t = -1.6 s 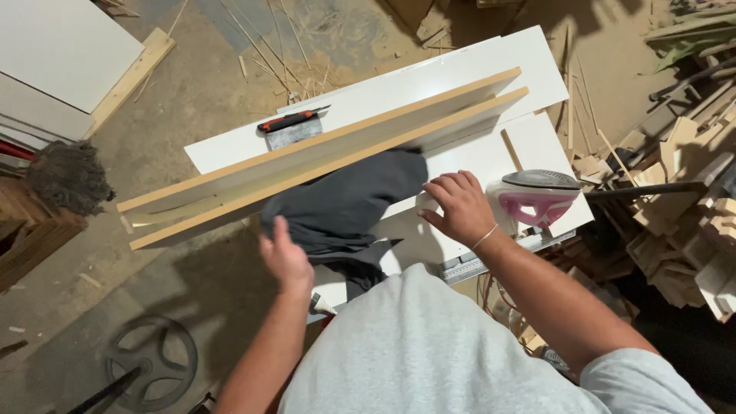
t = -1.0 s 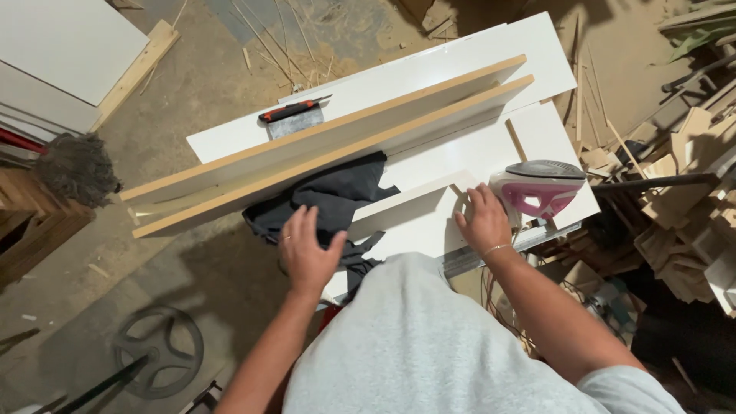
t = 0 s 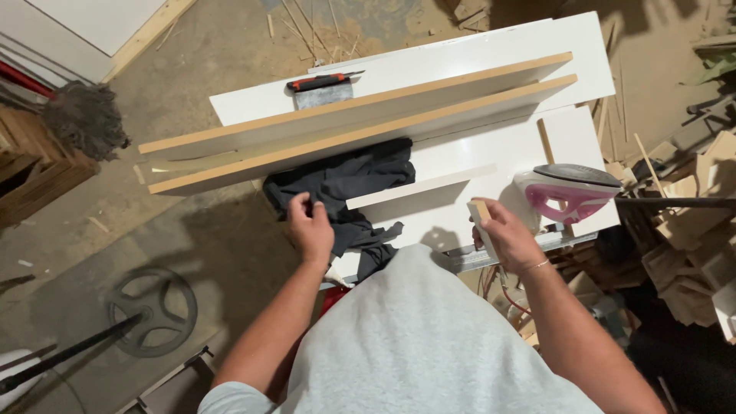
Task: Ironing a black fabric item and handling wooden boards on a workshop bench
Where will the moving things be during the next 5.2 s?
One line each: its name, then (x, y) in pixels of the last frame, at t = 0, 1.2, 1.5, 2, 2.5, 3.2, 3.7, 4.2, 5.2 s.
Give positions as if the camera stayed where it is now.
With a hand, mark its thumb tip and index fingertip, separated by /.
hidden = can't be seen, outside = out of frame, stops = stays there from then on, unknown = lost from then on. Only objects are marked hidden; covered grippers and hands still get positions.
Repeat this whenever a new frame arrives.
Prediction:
short white rectangular board: (419, 191) (434, 195) (433, 193) (442, 192) (445, 200) (430, 201) (426, 202) (432, 198) (420, 201)
small white wooden block: (483, 225) (441, 195) (408, 200) (354, 209) (367, 208) (468, 188) (416, 195) (345, 205) (419, 188)
left hand: (316, 204)/(308, 195) (370, 211)/(372, 201) (368, 209)/(371, 201) (362, 217)/(359, 212) (366, 217)/(367, 205) (365, 211)/(368, 202) (365, 209)/(367, 202) (355, 206)/(355, 208) (365, 210)/(367, 199)
right hand: (484, 226)/(476, 202) (432, 218)/(428, 178) (403, 219)/(404, 186) (348, 231)/(349, 196) (358, 225)/(364, 193) (462, 209)/(463, 178) (410, 219)/(409, 185) (337, 233)/(342, 192) (404, 208)/(411, 165)

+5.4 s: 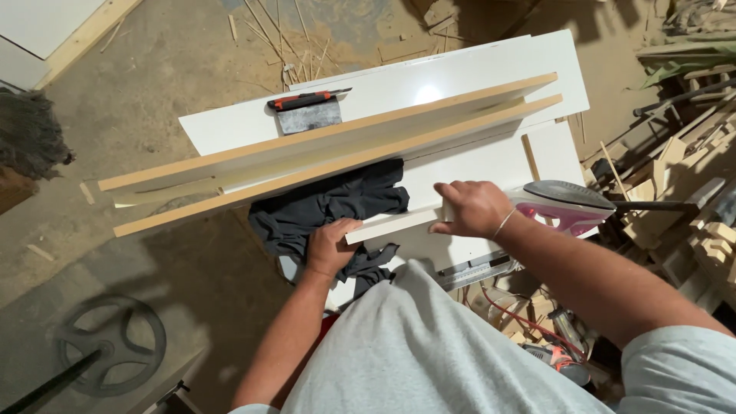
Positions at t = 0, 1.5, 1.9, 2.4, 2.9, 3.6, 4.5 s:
short white rectangular board: (417, 217) (415, 212) (403, 222) (416, 216) stops
small white wooden block: (446, 209) (336, 241) (400, 222) (467, 203) (433, 214) (390, 222) (453, 215)
left hand: (362, 237)/(363, 226) (352, 234)/(350, 235) (365, 235)/(362, 230) (363, 237)/(365, 226) (365, 236)/(365, 227) (366, 234)/(360, 233) (367, 234)/(365, 225)
right hand: (434, 231)/(436, 189) (331, 264)/(326, 218) (393, 249)/(393, 209) (457, 228)/(458, 191) (429, 239)/(422, 197) (376, 251)/(389, 209) (444, 240)/(448, 202)

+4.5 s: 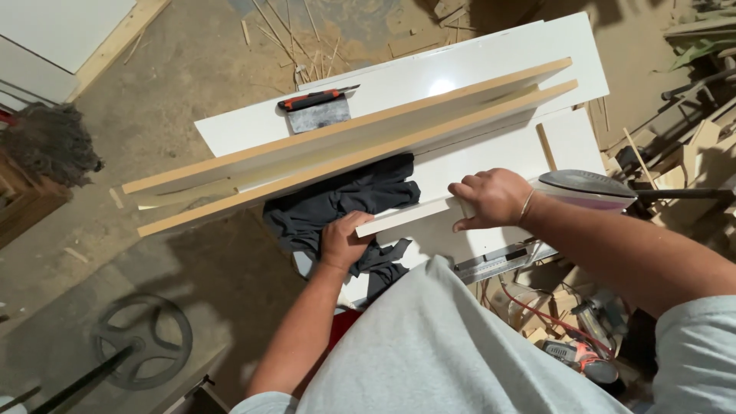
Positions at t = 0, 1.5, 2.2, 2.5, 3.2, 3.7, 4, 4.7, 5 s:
short white rectangular board: (427, 210) (424, 211) (415, 213) (431, 208) (410, 217) (426, 209) (428, 211) (424, 236) (448, 293)
small white wooden block: (463, 207) (470, 195) (422, 216) (355, 238) (414, 212) (494, 186) (471, 243) (483, 246) (490, 248)
left hand: (378, 229)/(375, 220) (375, 229)/(374, 221) (375, 230)/(373, 221) (360, 230)/(356, 228) (378, 228)/(372, 222) (375, 228)/(373, 219) (378, 231)/(377, 220) (373, 238)/(370, 261) (350, 283)/(359, 300)
right hand: (455, 233)/(458, 194) (457, 223)/(459, 179) (415, 242)/(415, 202) (354, 262)/(347, 215) (409, 241)/(409, 194) (472, 201)/(489, 154) (450, 257)/(467, 231) (494, 222)/(500, 201) (548, 274)/(532, 249)

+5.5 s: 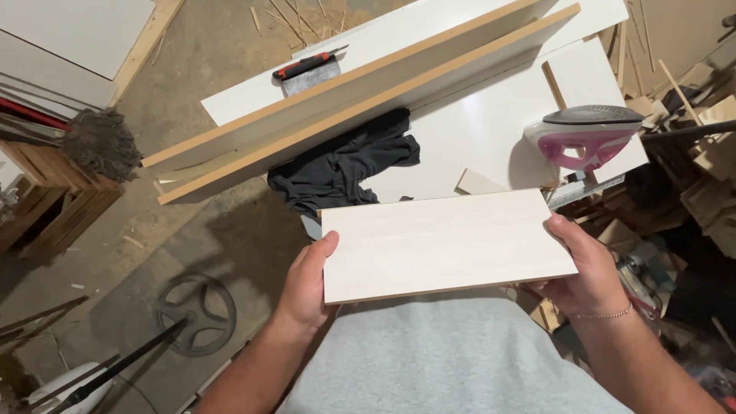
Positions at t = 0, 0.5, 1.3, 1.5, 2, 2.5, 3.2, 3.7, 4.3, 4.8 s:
short white rectangular board: (443, 246) (445, 252) (433, 240) (434, 240) (436, 242) (439, 236) (430, 181) (448, 194) (449, 196) (438, 175)
small white wooden block: (478, 185) (478, 185) (478, 185) (478, 185) (478, 185) (478, 185) (477, 187) (508, 157) (477, 196) (475, 228)
left hand: (333, 237)/(361, 247) (333, 245)/(359, 256) (325, 219)/(339, 213) (318, 224)/(329, 213) (318, 229)/(329, 213) (327, 223)/(334, 210) (392, 217)/(386, 204) (428, 236)/(421, 218) (414, 232)/(424, 220) (404, 215)/(395, 205)
right hand: (548, 218)/(529, 235) (556, 230)/(529, 217) (532, 218)/(528, 223) (549, 224)/(538, 220) (553, 223)/(540, 223) (545, 217)/(543, 210) (473, 207)/(485, 177) (508, 162)/(507, 140) (480, 210)/(472, 182) (485, 244)/(474, 213)

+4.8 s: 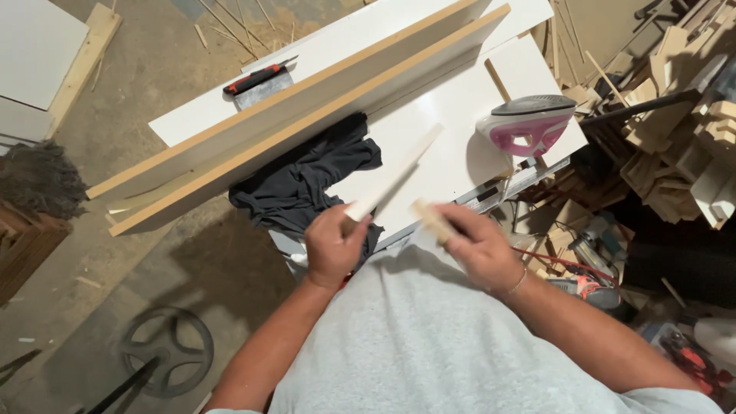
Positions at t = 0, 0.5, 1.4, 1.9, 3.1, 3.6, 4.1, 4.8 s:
short white rectangular board: (394, 175) (349, 192) (386, 229) (377, 228) (465, 152) (735, 98) (539, 110) (531, 106)
small white wooden block: (434, 222) (440, 169) (430, 170) stops
left hand: (366, 218)/(356, 209) (289, 208)/(288, 207) (279, 245)/(282, 231) (277, 245)/(277, 225) (359, 185)/(369, 187) (482, 211)/(479, 207) (455, 209)/(453, 208) (451, 213)/(448, 214)
right hand: (445, 236)/(432, 208) (436, 179)/(440, 158) (484, 181)/(476, 185) (480, 185)/(469, 187) (521, 237)/(515, 198) outside (582, 90)/(579, 98) (558, 96)/(569, 81)

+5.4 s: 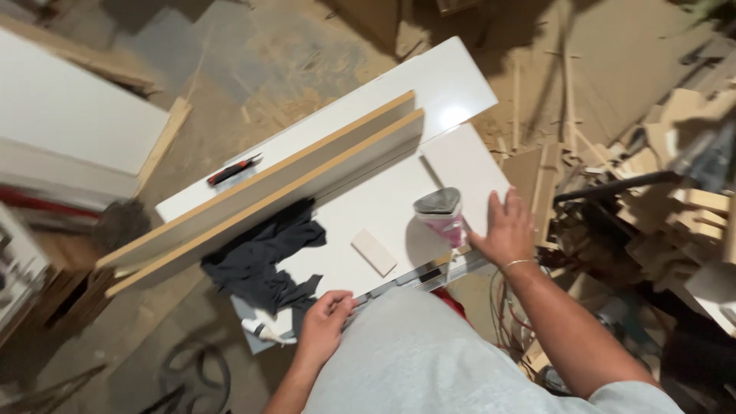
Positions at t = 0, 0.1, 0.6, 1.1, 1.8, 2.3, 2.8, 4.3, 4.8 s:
black cloth: (260, 262) (260, 262) (260, 262) (274, 264) (250, 276) (299, 289) (301, 286) (282, 280) (282, 280)
black and yellow tape measure: hidden hidden hidden hidden (193, 271) (211, 262) hidden (283, 144) (283, 144)
left hand: (348, 300)/(352, 298) (354, 300)/(354, 300) (333, 301)/(333, 300) (214, 260)/(201, 269) (253, 321)/(257, 317) (249, 267)/(232, 251) (281, 271)/(269, 251) unknown
right hand: (464, 232)/(493, 193) (467, 230)/(494, 194) (467, 233)/(496, 194) (502, 231)/(503, 222) (284, 309)/(254, 282) (316, 314)/(334, 305) (293, 260)/(302, 247) (262, 134)/(263, 123) (319, 271)/(323, 267)

